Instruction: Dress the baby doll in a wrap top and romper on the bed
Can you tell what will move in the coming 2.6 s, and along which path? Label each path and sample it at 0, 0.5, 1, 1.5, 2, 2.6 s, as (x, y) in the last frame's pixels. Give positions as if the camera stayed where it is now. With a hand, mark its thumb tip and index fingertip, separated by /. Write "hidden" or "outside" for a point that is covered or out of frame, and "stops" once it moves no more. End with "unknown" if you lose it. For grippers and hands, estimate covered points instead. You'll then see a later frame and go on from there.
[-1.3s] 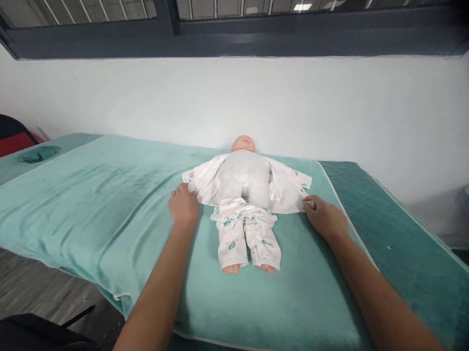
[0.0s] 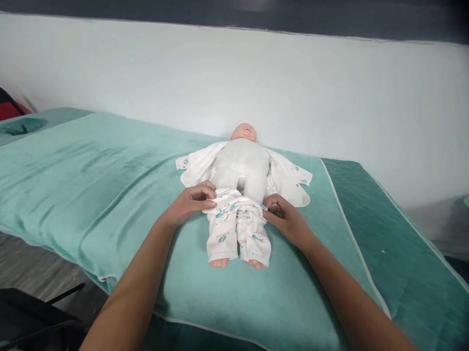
white printed baby pants: (237, 222) (239, 217) (240, 207) stops
left hand: (217, 204)/(212, 204) (212, 182)/(207, 183) (217, 156)/(213, 159) (220, 160)/(217, 163) (223, 159)/(225, 166) (227, 166)/(232, 169)
right hand: (263, 211)/(266, 210) (273, 196)/(275, 199) (268, 167)/(271, 172) (263, 163)/(264, 167) (262, 177)/(266, 173) (254, 181)/(252, 175)

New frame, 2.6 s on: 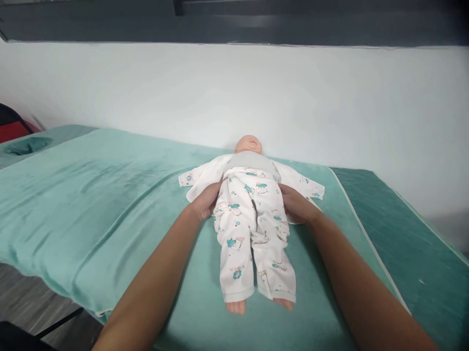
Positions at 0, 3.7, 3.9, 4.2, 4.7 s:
left hand: (235, 184)/(240, 185) (238, 191)/(237, 177) (239, 192)/(240, 176) (236, 187)/(238, 176) unknown
right hand: (265, 200)/(262, 192) (278, 186)/(275, 184) (279, 185)/(274, 184) (270, 189)/(266, 182) (273, 186)/(268, 181)

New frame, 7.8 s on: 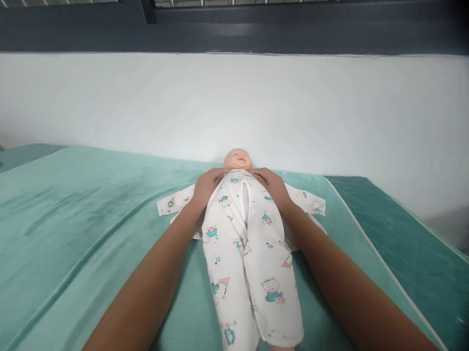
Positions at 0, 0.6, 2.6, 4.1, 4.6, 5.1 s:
left hand: (224, 176)/(230, 174) (218, 204)/(219, 184) unknown
right hand: (256, 176)/(249, 175) (269, 200)/(261, 188) unknown

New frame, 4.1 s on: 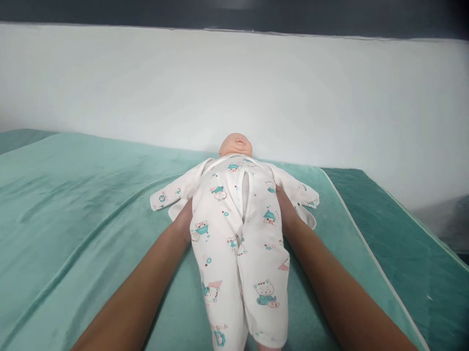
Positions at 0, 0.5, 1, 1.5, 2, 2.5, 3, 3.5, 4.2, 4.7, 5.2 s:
baby doll: (238, 183) (239, 182) (239, 183) (238, 184) (238, 186) (237, 183) (238, 185) (239, 199) stops
white printed baby pants: (240, 241) (239, 237) (240, 234) (240, 235) (241, 236) (238, 227) (240, 221) (242, 245) (236, 265) (234, 259) (243, 262)

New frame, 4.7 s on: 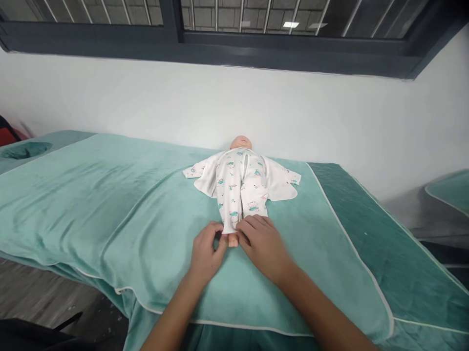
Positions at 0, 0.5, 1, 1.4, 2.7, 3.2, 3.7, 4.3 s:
baby doll: (241, 175) (241, 175) (241, 175) (241, 175) (247, 166) (246, 168) (244, 173) (244, 173)
white printed baby pants: (241, 190) (246, 193) (250, 192) (253, 195) (247, 194) (246, 196) (246, 200) (244, 204)
left hand: (225, 234)/(227, 235) (224, 238)/(229, 230) (260, 226)/(260, 221) (261, 240)/(267, 238) (235, 198)/(236, 192) (233, 194)/(232, 193) (218, 199)/(220, 206) (199, 186)/(195, 182)
right hand: (243, 233)/(239, 237) (273, 233)/(269, 222) (272, 226)/(270, 229) (283, 244)/(282, 248) (253, 198)/(250, 186) (254, 205)/(249, 198) unknown

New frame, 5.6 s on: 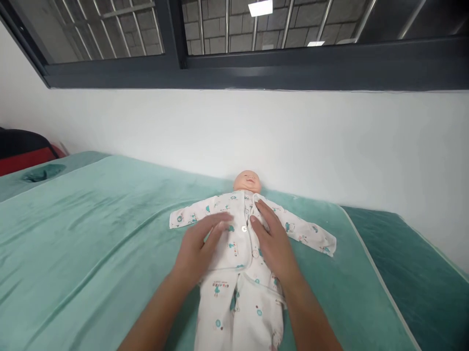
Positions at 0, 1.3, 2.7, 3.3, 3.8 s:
white printed baby top: (243, 234) (235, 221) (235, 229) stops
left hand: (225, 227)/(235, 226) (242, 192)/(243, 194) (243, 189)/(244, 192) (245, 192)/(246, 195) (245, 196)/(247, 192)
right hand: (252, 216)/(254, 201) (251, 202)/(250, 197) (251, 193)/(251, 195) (243, 197)/(247, 196) (245, 203)/(245, 197)

